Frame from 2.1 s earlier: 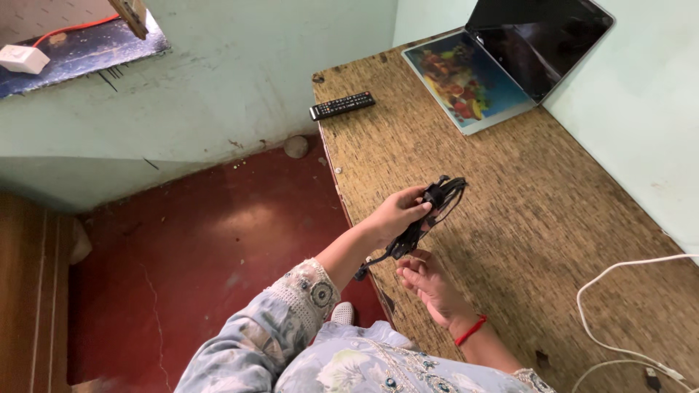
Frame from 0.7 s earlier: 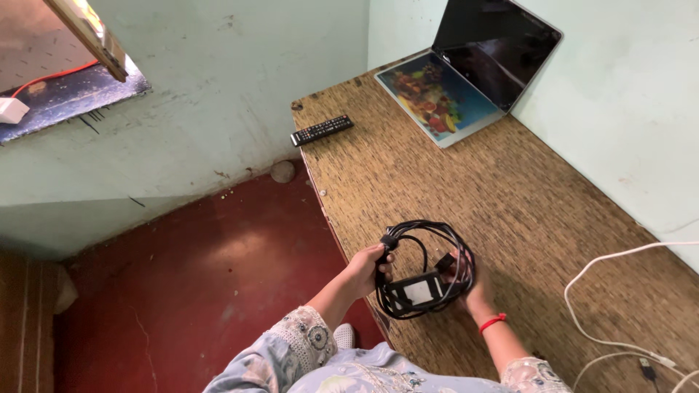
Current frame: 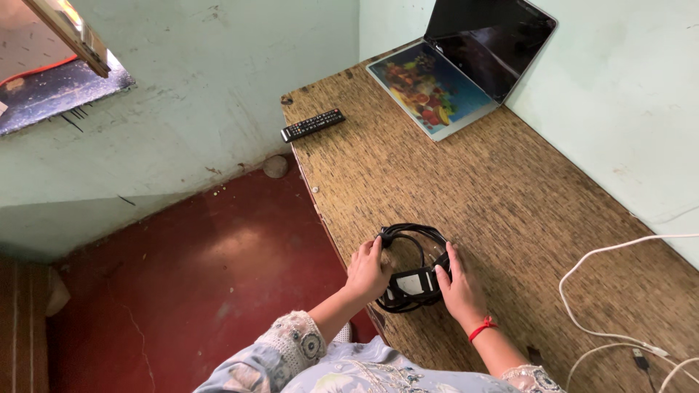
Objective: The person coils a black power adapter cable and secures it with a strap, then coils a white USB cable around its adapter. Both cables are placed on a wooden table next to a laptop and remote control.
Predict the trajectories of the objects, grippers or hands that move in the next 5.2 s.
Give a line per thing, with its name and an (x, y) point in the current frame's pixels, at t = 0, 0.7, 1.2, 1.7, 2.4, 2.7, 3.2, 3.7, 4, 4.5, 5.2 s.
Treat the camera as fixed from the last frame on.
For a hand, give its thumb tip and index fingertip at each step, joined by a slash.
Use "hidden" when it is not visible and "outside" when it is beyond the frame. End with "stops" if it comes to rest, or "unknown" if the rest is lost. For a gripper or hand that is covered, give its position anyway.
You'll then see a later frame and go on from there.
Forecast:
black power adapter with coiled cable: (413, 277) (414, 278) (407, 277) (406, 282) (405, 285) (406, 284) (407, 283) (404, 285) (403, 274) (408, 279) (439, 230)
left hand: (392, 265)/(377, 237) (395, 275)/(386, 243) (388, 286)/(372, 246) (377, 297)/(372, 261) (381, 310)/(378, 271) (383, 309)/(379, 268) (380, 313)/(379, 268) (378, 300)/(363, 270) (379, 296)/(366, 264) (372, 283)/(370, 265) (366, 222)/(368, 213)
right hand: (438, 267)/(450, 242) (440, 273)/(447, 248) (433, 265)/(442, 242) (434, 275)/(444, 250) (434, 278)/(441, 253) (434, 279)/(443, 253) (438, 279)/(442, 254) (416, 310)/(427, 268) (417, 310)/(392, 267) (408, 309)/(399, 276) (450, 257)/(432, 228)

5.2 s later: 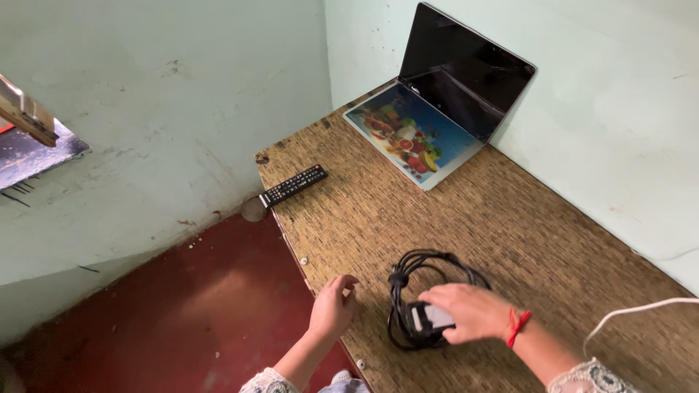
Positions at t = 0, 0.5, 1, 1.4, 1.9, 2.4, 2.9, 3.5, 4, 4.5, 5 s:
black power adapter with coiled cable: (434, 306) (469, 227) (500, 191) (524, 189) stops
white USB cable: (633, 310) (633, 310) (633, 310) (633, 310) (633, 310) (633, 310) (633, 310) (633, 310) (633, 310) outside outside
left hand: (353, 294)/(354, 282) (357, 289)/(355, 273) (347, 298)/(347, 282) (344, 289)/(343, 277) (353, 284)/(348, 273) (448, 356)/(446, 342) (452, 348)/(453, 339) outside unknown
right hand: (448, 332)/(425, 298) (480, 249)/(459, 225) (518, 201)/(496, 187) (499, 252)/(485, 240) outside outside outside unknown

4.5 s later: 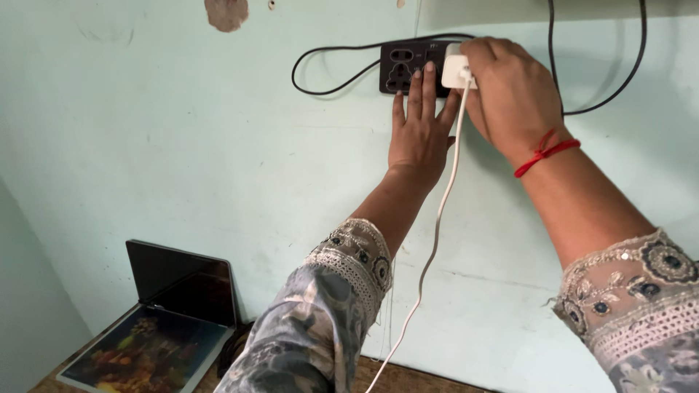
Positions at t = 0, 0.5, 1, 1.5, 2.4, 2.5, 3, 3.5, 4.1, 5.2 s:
white USB wall charger: (459, 69) (447, 170) outside outside outside outside outside outside outside outside
white USB cable: (436, 235) (483, 309) outside outside outside outside outside outside outside outside
left hand: (453, 139)/(456, 81) (454, 144)/(457, 85) outside/(380, 369) outside outside outside outside outside outside outside
right hand: (473, 87)/(468, 50) (462, 194)/(466, 149) outside/(405, 387) outside outside outside outside outside outside outside

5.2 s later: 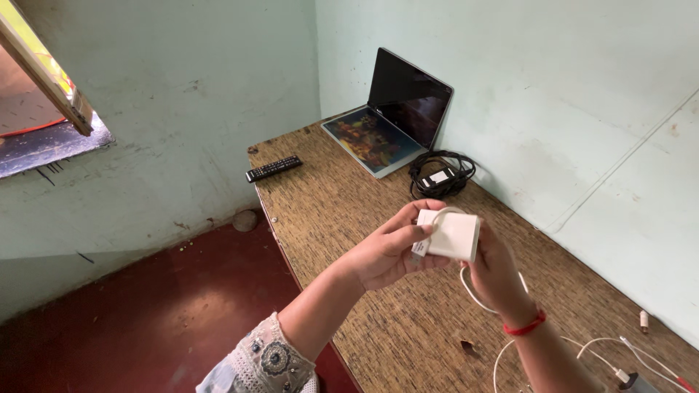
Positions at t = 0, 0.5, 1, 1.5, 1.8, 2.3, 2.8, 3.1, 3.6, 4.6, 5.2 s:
white USB wall charger: (449, 235) (454, 237) (458, 241) (456, 220) (431, 195) (468, 266) (438, 197) (467, 261) (438, 198) (446, 251) (462, 215)
white USB cable: (464, 278) (501, 260) (522, 249) (463, 259) (440, 231) (466, 263) (441, 201) (462, 259) (441, 200) (450, 251) (455, 219)
left hand: (429, 227)/(440, 207) (436, 243)/(447, 209) (445, 251)/(456, 213) (450, 239)/(450, 195) (435, 219)/(420, 179) (451, 282)/(473, 235) (432, 225)/(432, 182) (450, 276)/(469, 232) (431, 223)/(432, 183) (430, 262)/(449, 225) (443, 228)/(450, 194)
right hand: (462, 236)/(453, 228) (501, 216)/(483, 206) (490, 211)/(483, 216) (466, 217)/(459, 222) (446, 246)/(446, 239) (480, 236)/(481, 236) (450, 247)/(456, 255) (477, 235)/(487, 243) (455, 244)/(460, 251) (463, 258)/(469, 261) (469, 245)/(465, 227)

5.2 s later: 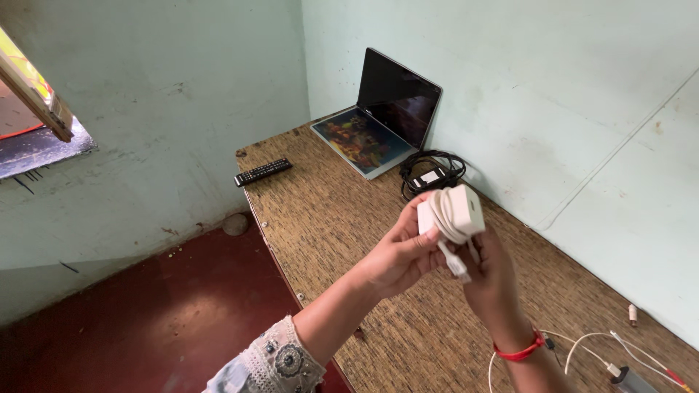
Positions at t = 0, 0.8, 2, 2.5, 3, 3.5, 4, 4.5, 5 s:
white USB wall charger: (452, 214) (449, 231) (451, 226) (453, 220) (455, 219) (457, 221) (455, 218) (454, 222) (466, 254)
white USB cable: (446, 218) (444, 233) (434, 239) (438, 233) (441, 234) (444, 230) (443, 227) (445, 228) (451, 252)
left hand: (433, 227)/(440, 193) (429, 226)/(443, 213) (419, 216)/(444, 199) (422, 212)/(443, 202) (424, 210)/(449, 208) (427, 211)/(447, 201) (427, 209)/(445, 211) (438, 217)/(444, 206) (450, 245)/(462, 218)
right hand: (460, 243)/(456, 226) (454, 253)/(461, 248) (483, 252)/(486, 246) (455, 258)/(464, 245) (452, 248)/(460, 239) (455, 252)/(460, 243) (454, 252)/(462, 241) (460, 253)/(464, 239) (456, 277)/(470, 224)

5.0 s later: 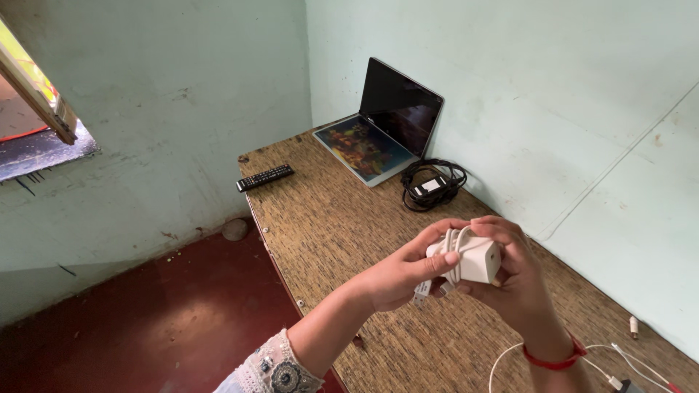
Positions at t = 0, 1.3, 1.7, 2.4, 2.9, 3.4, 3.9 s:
white USB wall charger: (467, 259) (431, 216) (432, 207) (437, 218) (443, 220) (457, 230) (455, 232)
white USB cable: (453, 257) (427, 233) (427, 227) (433, 236) (437, 244) (448, 258) (446, 260)
left hand: (452, 250)/(464, 224) (401, 207)/(445, 218) (399, 199)/(441, 215) (405, 211)/(449, 224) (408, 214)/(453, 216) (422, 226)/(447, 213) (420, 228)/(446, 213)
right hand: (458, 282)/(472, 229) (491, 248)/(492, 244) (469, 254)/(466, 237) (456, 265)/(463, 262) (452, 259)/(460, 252) (468, 264)/(482, 263) (467, 265)/(477, 262)

